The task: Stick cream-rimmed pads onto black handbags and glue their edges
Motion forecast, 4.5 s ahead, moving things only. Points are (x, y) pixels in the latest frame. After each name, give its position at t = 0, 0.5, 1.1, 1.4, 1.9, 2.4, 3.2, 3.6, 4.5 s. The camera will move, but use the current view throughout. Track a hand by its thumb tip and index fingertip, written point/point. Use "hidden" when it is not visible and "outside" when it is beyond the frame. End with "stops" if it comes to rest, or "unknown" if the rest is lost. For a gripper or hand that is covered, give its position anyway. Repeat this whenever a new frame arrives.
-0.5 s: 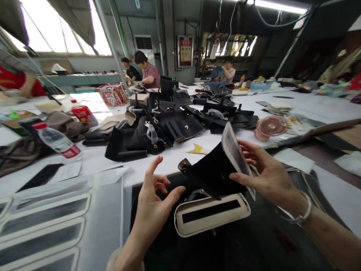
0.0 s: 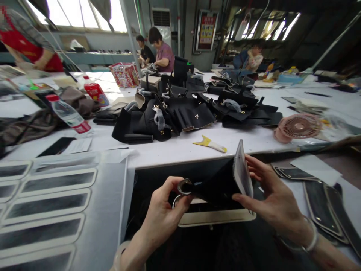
black handbag with cream base: (214, 205) (214, 206) (214, 204) (204, 210) (204, 213) (209, 206) (212, 207) stops
cream-rimmed pad: (243, 175) (242, 174) (234, 174) (226, 188) (223, 193) (217, 209) (213, 203) stops
left hand: (189, 193)/(188, 187) (190, 197)/(190, 195) (189, 199)/(189, 196) (189, 204)/(187, 198) (163, 202)/(171, 199) (170, 201)/(182, 196) (169, 205)/(178, 199) unknown
right hand: (234, 191)/(245, 156) (233, 189)/(245, 155) (228, 187)/(237, 156) (223, 195)/(224, 168) (219, 200)/(211, 181) (211, 223)/(197, 198) (206, 206)/(196, 196) (204, 204)/(196, 196) (188, 208)/(179, 203)

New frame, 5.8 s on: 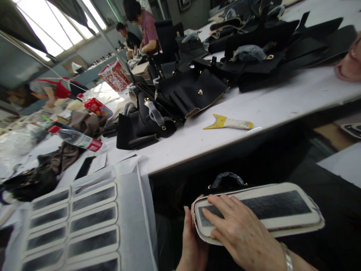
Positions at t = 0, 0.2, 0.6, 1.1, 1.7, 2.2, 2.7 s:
left hand: (189, 207)/(203, 200) (190, 207)/(202, 202) (192, 207)/(205, 201) (192, 209)/(200, 199) (193, 208)/(202, 198) (194, 212)/(199, 199) (197, 209)/(197, 200)
right hand: (216, 222)/(203, 212) (215, 222)/(203, 213) (215, 225)/(202, 214) (214, 225)/(197, 210) (218, 226)/(198, 212) (219, 225)/(197, 211) (216, 216)/(200, 198)

